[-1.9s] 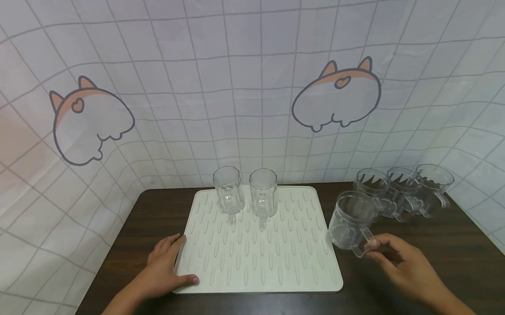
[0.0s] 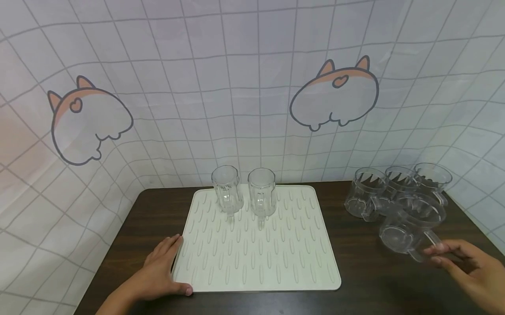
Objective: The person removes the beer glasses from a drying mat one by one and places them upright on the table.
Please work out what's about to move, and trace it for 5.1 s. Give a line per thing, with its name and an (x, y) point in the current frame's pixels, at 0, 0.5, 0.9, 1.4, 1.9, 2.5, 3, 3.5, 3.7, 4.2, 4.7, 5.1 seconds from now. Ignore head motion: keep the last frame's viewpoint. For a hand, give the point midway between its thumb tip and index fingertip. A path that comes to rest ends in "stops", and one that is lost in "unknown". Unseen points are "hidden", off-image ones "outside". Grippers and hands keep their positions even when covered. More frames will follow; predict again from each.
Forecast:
clear glass beer mug: (410, 224) (425, 225) (436, 225) (438, 224) (437, 224) stops
right hand: (426, 248) (437, 247) (448, 249) (448, 247) (447, 245) (458, 243) unknown

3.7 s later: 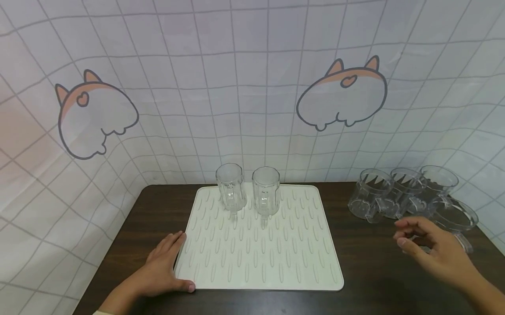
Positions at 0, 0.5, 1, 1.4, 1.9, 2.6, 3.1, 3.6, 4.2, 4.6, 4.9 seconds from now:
clear glass beer mug: (266, 192) (266, 192) (266, 192) (266, 192) (266, 192) (266, 192) (266, 192) (266, 192) (267, 192) (271, 195) (280, 200)
right hand: (389, 230) (359, 222) (334, 215) (317, 212) (301, 208) (280, 207) (269, 208) (262, 209) (265, 210) (270, 215) (278, 221)

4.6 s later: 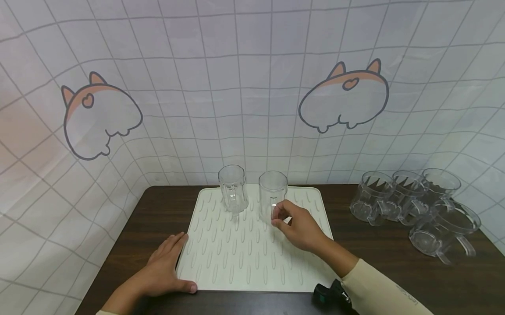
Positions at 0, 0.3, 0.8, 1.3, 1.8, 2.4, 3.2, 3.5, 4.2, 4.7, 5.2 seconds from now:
clear glass beer mug: (273, 197) (281, 202) (292, 213) (299, 217) (299, 218) (295, 218) (289, 220) (287, 222) (285, 223) (283, 222) (282, 218)
right hand: (272, 217) (280, 222) (290, 236) (297, 242) (299, 243) (298, 243) (295, 243) (294, 243) (291, 244) (292, 237) (300, 228)

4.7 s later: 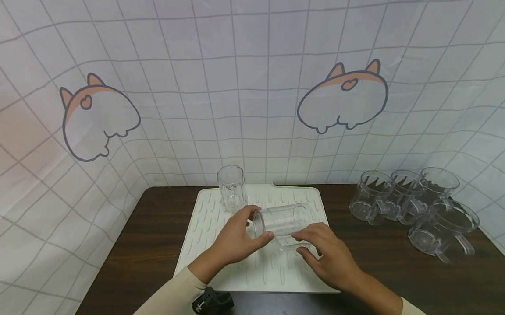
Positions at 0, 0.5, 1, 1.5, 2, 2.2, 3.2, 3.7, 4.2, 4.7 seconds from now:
clear glass beer mug: (282, 222) (281, 219) (281, 218) (282, 219) (282, 221) (282, 222) (284, 223) (317, 220) (352, 220) (374, 227)
left hand: (266, 218) (263, 221) (264, 226) (267, 229) (270, 231) (270, 230) (269, 230) (246, 232) (222, 239) (207, 239)
right hand: (291, 238) (299, 229) (301, 230) (296, 238) (290, 243) (287, 244) (291, 248) (319, 243) (356, 248) (379, 254)

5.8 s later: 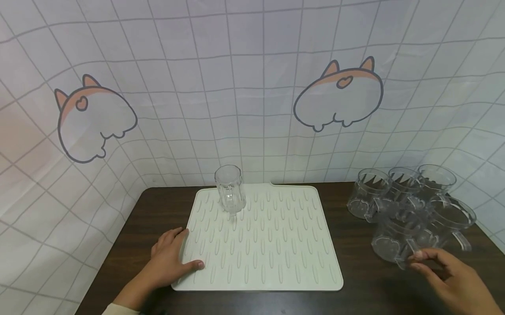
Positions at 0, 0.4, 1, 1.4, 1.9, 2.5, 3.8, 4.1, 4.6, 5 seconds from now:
right hand: (405, 259) (412, 258) (418, 256) (416, 252) (424, 250) (372, 230) (282, 201) (268, 199) (250, 200) (240, 201)

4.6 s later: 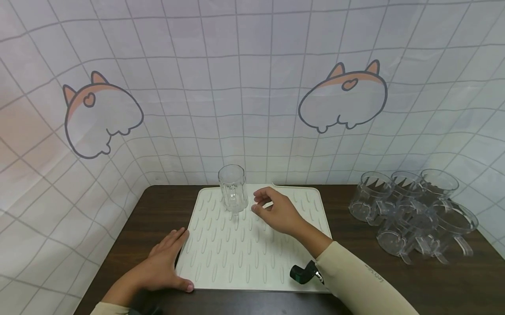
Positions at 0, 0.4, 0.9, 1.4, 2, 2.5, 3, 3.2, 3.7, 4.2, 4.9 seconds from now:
clear glass beer mug: (234, 188) (234, 188) (232, 188) (235, 189) (252, 191) (271, 199) (285, 206) (289, 211) (294, 216) stops
right hand: (253, 200) (242, 201) (232, 204) (236, 206) (251, 209) (269, 219) (285, 229) (289, 235) (293, 241) stops

